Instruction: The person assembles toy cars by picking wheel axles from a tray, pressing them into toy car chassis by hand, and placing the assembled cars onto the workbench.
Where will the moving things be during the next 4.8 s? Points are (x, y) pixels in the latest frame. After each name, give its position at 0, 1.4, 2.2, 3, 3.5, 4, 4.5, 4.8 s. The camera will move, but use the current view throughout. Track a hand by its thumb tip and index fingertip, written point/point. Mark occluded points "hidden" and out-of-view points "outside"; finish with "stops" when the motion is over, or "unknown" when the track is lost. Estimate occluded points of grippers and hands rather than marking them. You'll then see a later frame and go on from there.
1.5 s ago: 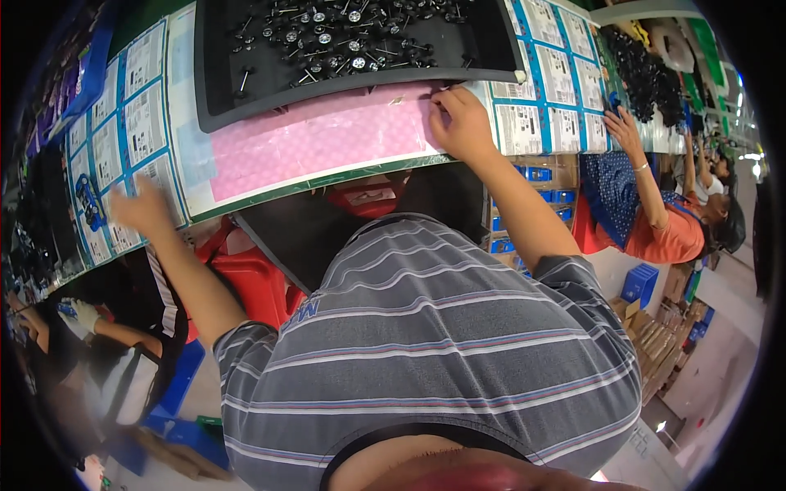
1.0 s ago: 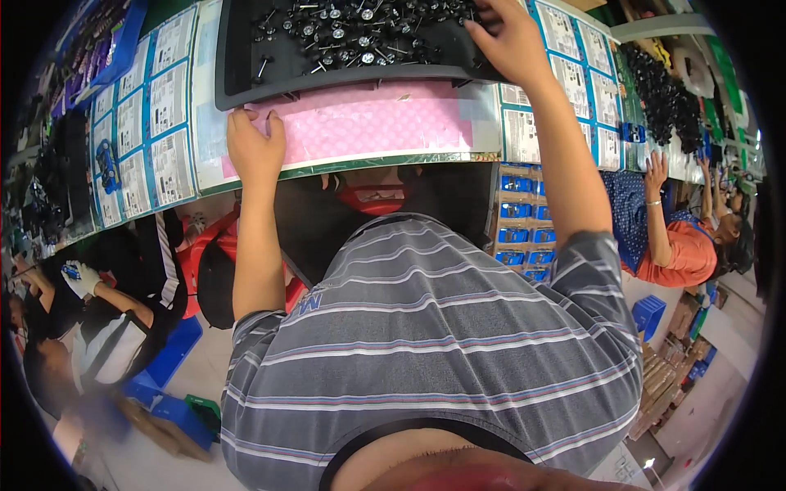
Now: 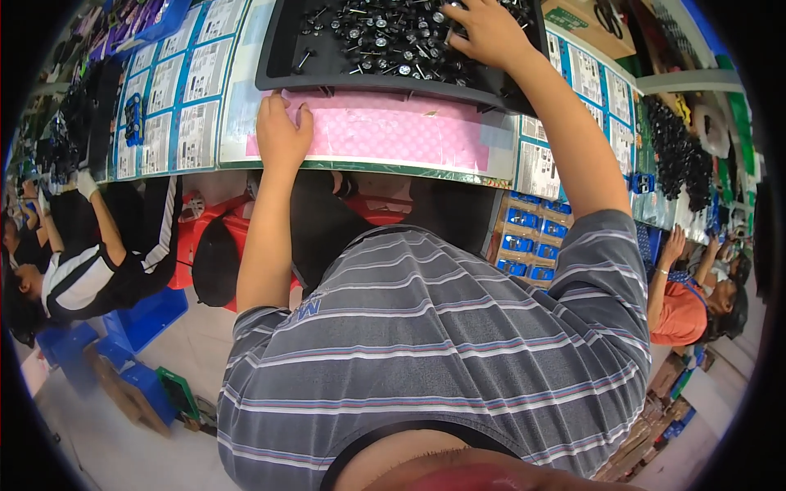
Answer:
blue toy car chassis: (642, 183) (642, 183) (642, 183) (641, 177) (487, 180) (419, 158) (401, 165) (407, 153)
axle with two black wheels: hidden (600, 167) (638, 188) (642, 190) (504, 191) (444, 169) (428, 173) (393, 162)
axle with two black wheels: hidden hidden hidden hidden hidden hidden (511, 76) (402, 150)
left hand: (306, 107)/(286, 94) (292, 105)/(274, 98) (285, 103)/(265, 97) (282, 102)/(261, 92) (473, 200)/(473, 166) (428, 170)/(432, 162) (420, 174)/(422, 170) (432, 178)/(430, 164)
right hand: (460, 35)/(454, 13) (596, 162)/(605, 160) (628, 178)/(644, 187) (636, 190)/(650, 186) (500, 208)/(517, 171) (505, 63)/(518, 60) (498, 84)/(510, 75) (405, 172)/(422, 141)

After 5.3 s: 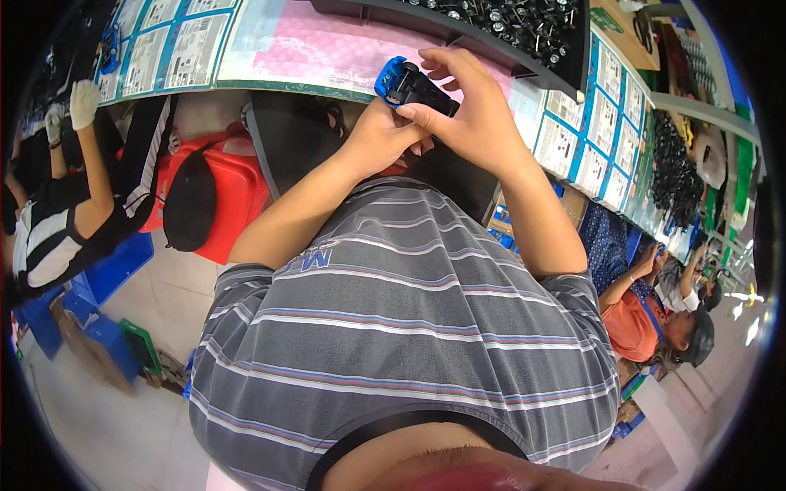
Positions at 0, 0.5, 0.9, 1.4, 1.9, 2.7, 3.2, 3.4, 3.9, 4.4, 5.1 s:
blue toy car chassis: (418, 90) (277, 51) (152, 39) (121, 47) (130, 44) stops
axle with two black wheels: (361, 78) (306, 60) (160, 49) hidden hidden hidden hidden hidden hidden hidden hidden
axle with two black wheels: (403, 83) (255, 45) (144, 26) hidden hidden hidden hidden hidden hidden hidden hidden
axle with two black wheels: hidden hidden hidden hidden (557, 41) (584, 120) (584, 124) (605, 151) (630, 186) (633, 184) (628, 180)
left hand: (438, 121)/(434, 113) (277, 51)/(275, 39) (148, 35)/(146, 39) (137, 48)/(119, 69) (307, 38)/(289, 23) (294, 41)/(283, 31) (289, 41)/(278, 32) (285, 41)/(272, 33) (285, 39)/(273, 32) (285, 40)/(274, 33) (311, 50)/(306, 41)
right hand: (415, 104)/(427, 57) (479, 85)/(483, 85) (476, 87)/(480, 87) (472, 87)/(476, 82) (550, 48)/(563, 37) (577, 112)/(593, 115) (576, 121)/(591, 123) (602, 145)/(612, 149) (626, 177)/(638, 190) (631, 177)/(639, 188) (623, 175)/(630, 187)

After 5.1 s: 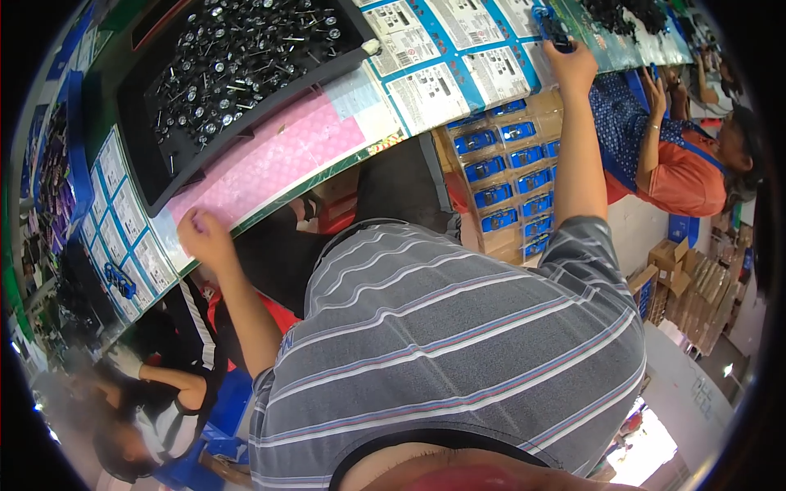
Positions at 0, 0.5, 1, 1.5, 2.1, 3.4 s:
blue toy car chassis: (553, 28) (299, 177) (253, 210) (250, 227) (252, 226) (255, 234)
axle with two black wheels: (560, 42) (351, 164) (307, 182) (311, 192) (316, 192) (304, 203)
axle with two black wheels: hidden hidden hidden (328, 20) (270, 148) (250, 218)
left hand: (207, 209)/(200, 205) (332, 170)/(325, 138) (285, 187)/(281, 163) (296, 196)/(280, 170) (303, 194)/(297, 179) (282, 216)/(271, 182)
right hand: (550, 43)/(571, 46) (350, 197)/(348, 145) (342, 20)/(342, 12) (341, 23)/(344, 18) (282, 164)/(273, 125) (319, 202)/(299, 186)

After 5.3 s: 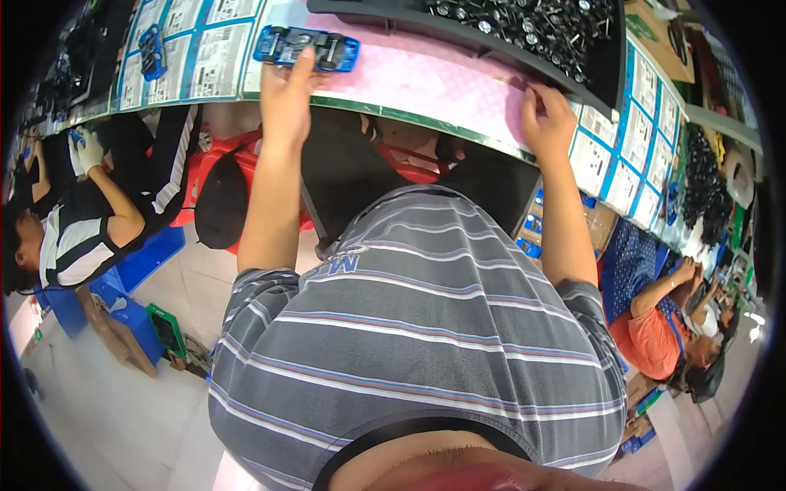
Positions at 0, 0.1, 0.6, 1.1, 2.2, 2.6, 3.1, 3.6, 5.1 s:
blue toy car chassis: (307, 49) (270, 45) (222, 35) (189, 43) (172, 44) stops
blue toy car chassis: (672, 203) (672, 203) (672, 203) (672, 203) (669, 195) (637, 172) (510, 140) (457, 114) (455, 105)
axle with two black wheels: (334, 52) (295, 46) (233, 46) (190, 59) hidden hidden hidden hidden hidden
axle with two black wheels: (278, 45) (244, 42) (214, 23) (192, 25) hidden hidden hidden hidden hidden
axle with two black wheels: hidden hidden hidden hidden hidden hidden hidden (542, 99) (479, 115)
left hand: (312, 51)/(304, 40) (276, 42)/(267, 38) (213, 36)/(209, 42) (209, 58)/(190, 68) (280, 43)/(259, 36) (502, 141)/(504, 125) (484, 124)/(493, 121) (450, 107)/(452, 99) (457, 99)/(457, 92)
right hand: (532, 91)/(534, 84) (532, 93)/(533, 86) (535, 92)/(537, 87) (536, 93)/(536, 85) (658, 204)/(677, 199) (603, 176)/(629, 168) (517, 155)/(517, 120) (532, 103)/(535, 87) (470, 136)/(492, 95)

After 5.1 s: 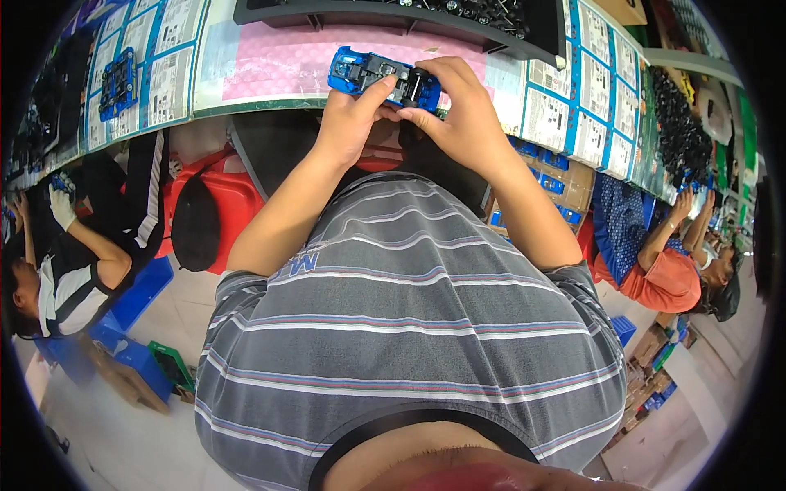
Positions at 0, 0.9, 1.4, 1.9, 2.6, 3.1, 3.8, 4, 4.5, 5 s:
blue toy car chassis: (384, 81) (379, 62) (379, 62) (379, 62) (379, 62) (379, 62) (385, 65) (376, 80) stops
axle with two black wheels: (415, 87) (400, 111) (417, 125) (404, 127) (412, 138) (396, 127) (410, 78) (404, 90) stops
left hand: (392, 77)/(393, 72) (402, 94)/(402, 80) (409, 107)/(405, 96) (402, 105)/(405, 96) (408, 120)/(405, 105) (394, 109)/(393, 98) (369, 81)/(361, 76) (370, 82)/(377, 78) (372, 80)/(379, 77) (382, 82)/(385, 82)
right hand: (410, 110)/(425, 65) (417, 119)/(411, 84) (421, 104)/(417, 97) (415, 113)/(417, 102) (415, 121)/(415, 110) (403, 137)/(404, 110) (400, 92)/(426, 63) (399, 107)/(422, 74) (477, 4)/(482, 0) outside

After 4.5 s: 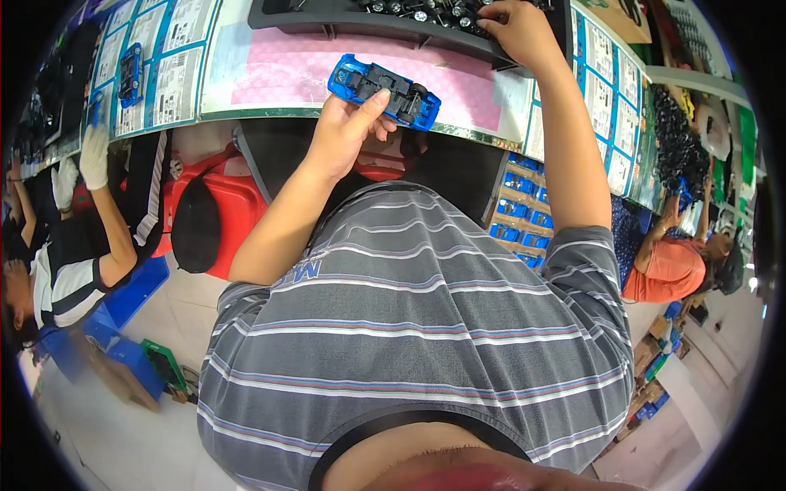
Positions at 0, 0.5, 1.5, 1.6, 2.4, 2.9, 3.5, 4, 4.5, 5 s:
blue toy car chassis: (384, 92) (384, 92) (379, 89) (356, 99) (176, 90) (147, 79) (144, 72) stops
axle with two black wheels: (415, 104) (415, 103) (393, 114) (390, 115) (183, 105) (148, 95) hidden hidden hidden hidden
axle with two black wheels: hidden (520, 16) (364, 89) (336, 82) (172, 71) (148, 61) hidden hidden hidden hidden
left hand: (383, 93)/(389, 90) (393, 97)/(395, 96) (394, 110)/(387, 101) (355, 97)/(344, 77) (168, 88)/(150, 99) (167, 87)/(141, 105) (170, 111)/(150, 122) (251, 72)/(238, 67) stops
right hand: (488, 20)/(493, 16) (518, 16)/(520, 7) (380, 101)/(396, 63) (416, 84)/(431, 69) (459, 85)/(471, 91) (458, 86)/(468, 91) (510, 94)/(513, 96) (645, 166)/(658, 169) (641, 162)/(648, 163) (626, 160)/(636, 162)

